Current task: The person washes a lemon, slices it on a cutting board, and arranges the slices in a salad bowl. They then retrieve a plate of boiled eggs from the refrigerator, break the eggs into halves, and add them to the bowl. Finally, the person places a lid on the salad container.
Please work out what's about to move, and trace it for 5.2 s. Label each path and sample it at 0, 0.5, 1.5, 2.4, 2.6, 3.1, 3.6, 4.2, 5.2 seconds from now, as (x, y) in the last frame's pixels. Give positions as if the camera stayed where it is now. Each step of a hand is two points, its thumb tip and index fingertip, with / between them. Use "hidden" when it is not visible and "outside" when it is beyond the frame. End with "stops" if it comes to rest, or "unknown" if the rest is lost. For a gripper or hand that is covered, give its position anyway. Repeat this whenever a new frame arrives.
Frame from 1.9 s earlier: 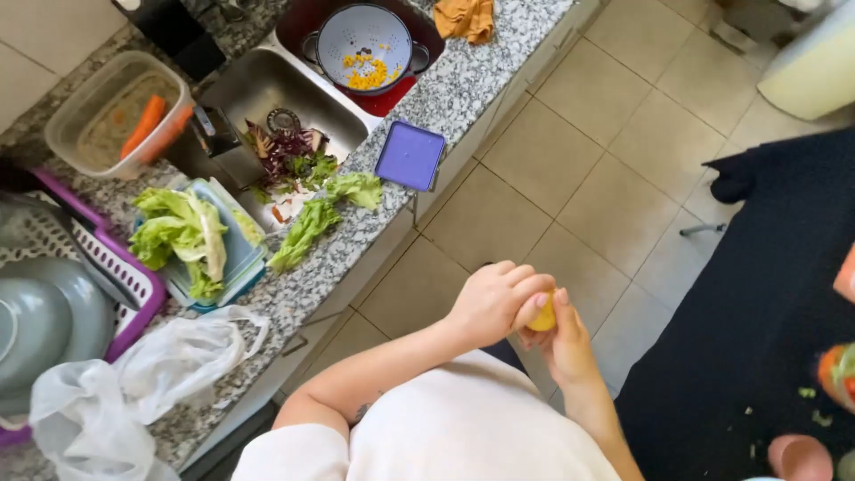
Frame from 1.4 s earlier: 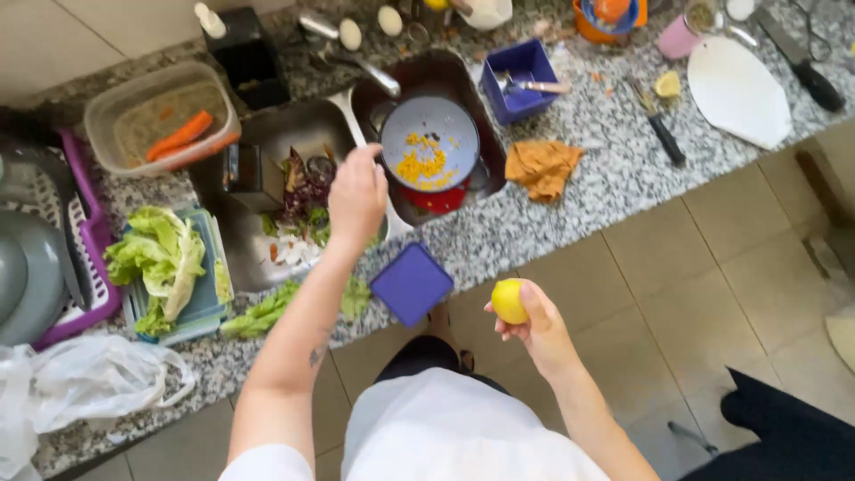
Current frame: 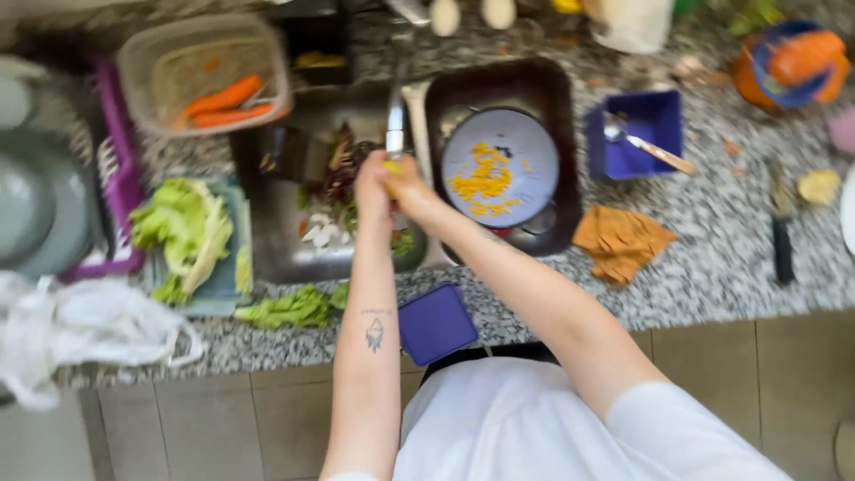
yellow lemon: (393, 171) (393, 187) (392, 178) (419, 164) (403, 171) (386, 200) (384, 215) (656, 256) outside
left hand: (345, 163)/(329, 156) (355, 163)/(356, 168) (374, 143)/(395, 157) (381, 144)/(385, 150) (400, 145)/(378, 148) (407, 205)/(384, 183) (405, 220)/(374, 204) (679, 262)/(643, 237) outside
right hand: (369, 164)/(383, 162) (383, 161)/(395, 169) (394, 164)/(389, 174) (405, 150)/(407, 149) (422, 126)/(425, 113) (437, 65)/(427, 24) (758, 245)/(748, 233) outside outside

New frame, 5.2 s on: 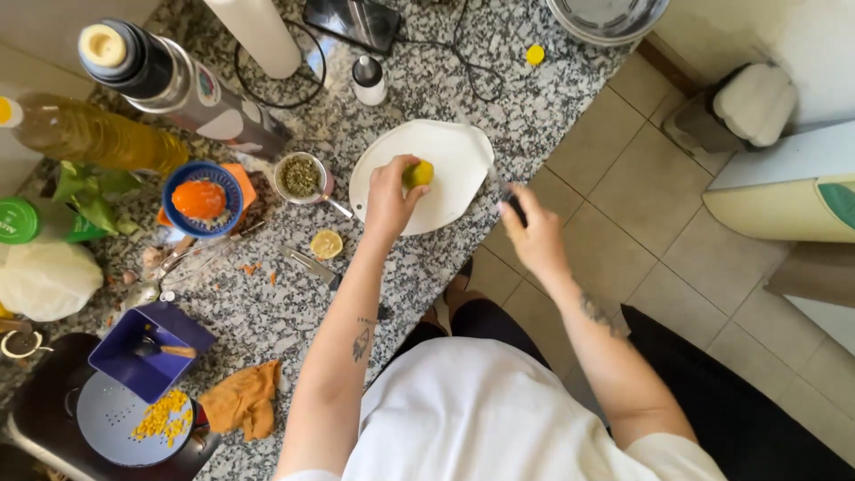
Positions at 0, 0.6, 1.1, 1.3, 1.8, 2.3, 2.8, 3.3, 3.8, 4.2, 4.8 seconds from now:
yellow lemon: (418, 174) (416, 179) (415, 178) (414, 177) (411, 181) (411, 180) (408, 178) (404, 184) (402, 185) (401, 183) (396, 174)
large black-handled chef's knife: (504, 191) (437, 178) (432, 178) (425, 168) (431, 180) (426, 177) (429, 192) (415, 178) (420, 181) (417, 180) (400, 159)
left hand: (428, 190)/(416, 160) (428, 192)/(416, 169) (423, 194)/(412, 170) (423, 193)/(411, 171) (421, 196)/(409, 174) (422, 195)/(409, 173) (419, 195)/(405, 171) (411, 201)/(400, 175) (412, 201)/(398, 178) (412, 199)/(398, 178) (407, 189)/(393, 170)
right hand: (501, 202)/(506, 188) (461, 221)/(467, 214) (455, 221)/(463, 217) (447, 212)/(453, 206) (452, 224)/(457, 218) (442, 219)/(444, 216) (445, 237)/(451, 225) (433, 224)/(433, 209) (445, 225)/(448, 214) (440, 225)/(444, 216) (423, 202)/(426, 191)

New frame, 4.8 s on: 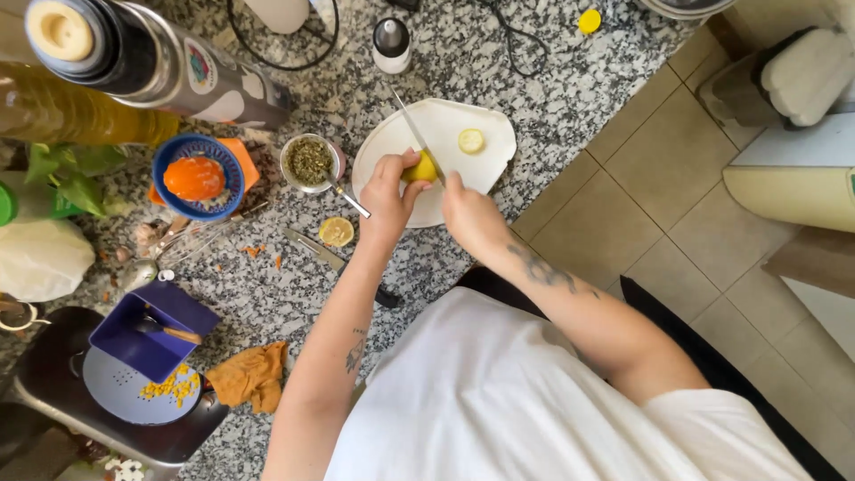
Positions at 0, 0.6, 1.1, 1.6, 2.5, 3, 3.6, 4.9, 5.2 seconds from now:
yellow lemon: (421, 167) (419, 167) (420, 171) (418, 171) (416, 166) (409, 168) hidden (373, 197) (373, 197)
large black-handled chef's knife: (425, 147) (417, 140) (447, 167) (438, 181) (423, 169) (428, 159) (500, 182) (448, 183) (442, 171)
stack of lemon slices: hidden hidden (449, 157) (449, 157) (449, 157) (449, 157) (449, 157) (444, 174) (443, 168)
right hand: (447, 198)/(451, 184) (437, 191)/(440, 182) (469, 217)/(476, 203) (462, 231)/(468, 221) (455, 226)/(460, 212) (450, 205)/(458, 191) (516, 223)/(521, 208) (471, 226)/(477, 212) (470, 224)/(474, 206)

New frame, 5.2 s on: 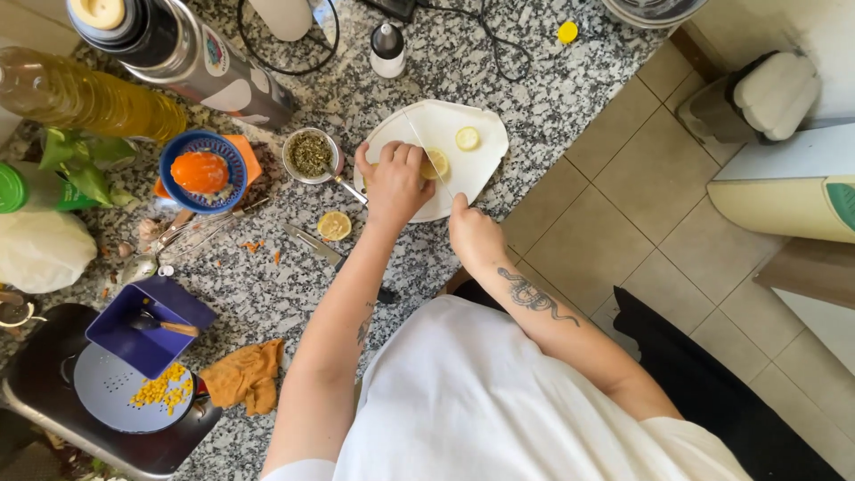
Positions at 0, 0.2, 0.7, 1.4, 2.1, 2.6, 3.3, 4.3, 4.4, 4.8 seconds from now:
large black-handled chef's knife: (432, 163) (418, 138) (431, 155) (420, 126) stops
stack of lemon slices: (433, 163) (433, 161) (432, 161) (427, 157) (419, 173) (419, 174) (416, 173) (420, 177) (425, 178) (430, 266)
left hand: (427, 180)/(417, 161) (427, 181)/(417, 156) (421, 181)/(415, 157) (426, 176)/(414, 173) (418, 188)/(402, 173) (427, 193)/(406, 168) (425, 182)/(395, 167) (427, 190)/(400, 170) (431, 190)/(406, 173) (440, 261)/(410, 274)
right hand: (461, 218)/(464, 202) (443, 187)/(446, 172) (457, 200)/(462, 197) (438, 156)/(436, 136) (447, 166)/(433, 163) (437, 172)/(434, 169) (438, 152)/(426, 148) (428, 118)/(422, 115) (429, 119)/(429, 112) (438, 118)/(429, 120)

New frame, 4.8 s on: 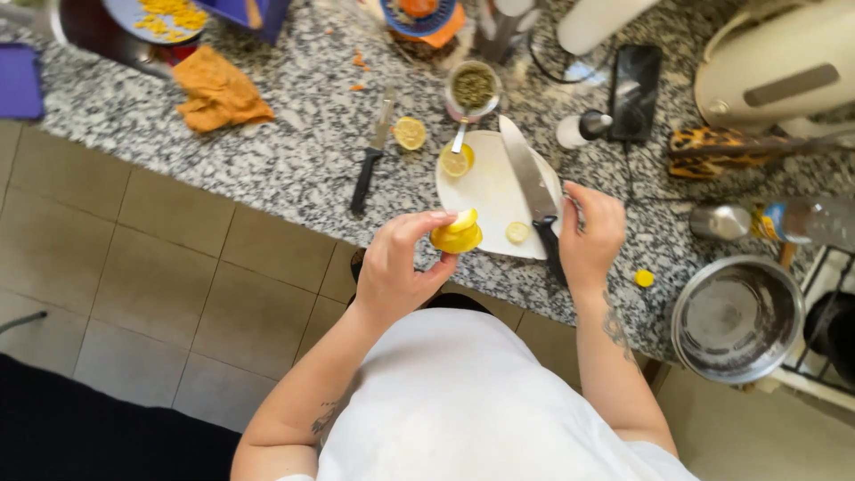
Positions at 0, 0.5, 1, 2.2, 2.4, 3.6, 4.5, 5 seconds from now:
stack of lemon slices: (457, 232) (200, 254) outside outside outside outside outside outside
left hand: (456, 242)/(448, 216) (220, 262)/(157, 253) outside outside outside outside outside outside
right hand: (568, 194)/(566, 186) (203, 255)/(216, 235) outside outside outside outside outside outside

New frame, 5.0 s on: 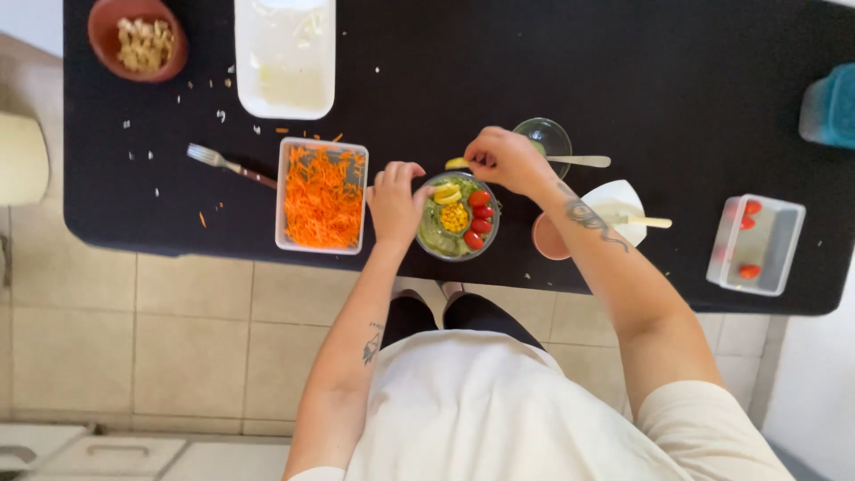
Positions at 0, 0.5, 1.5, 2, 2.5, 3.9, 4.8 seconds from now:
half-moon lemon slice: (457, 163) (283, 394) outside outside stops
left hand: (432, 191)/(420, 177) (328, 438)/(313, 437) outside outside outside outside outside
right hand: (470, 171)/(469, 160) (302, 359)/(296, 354) outside outside outside outside outside

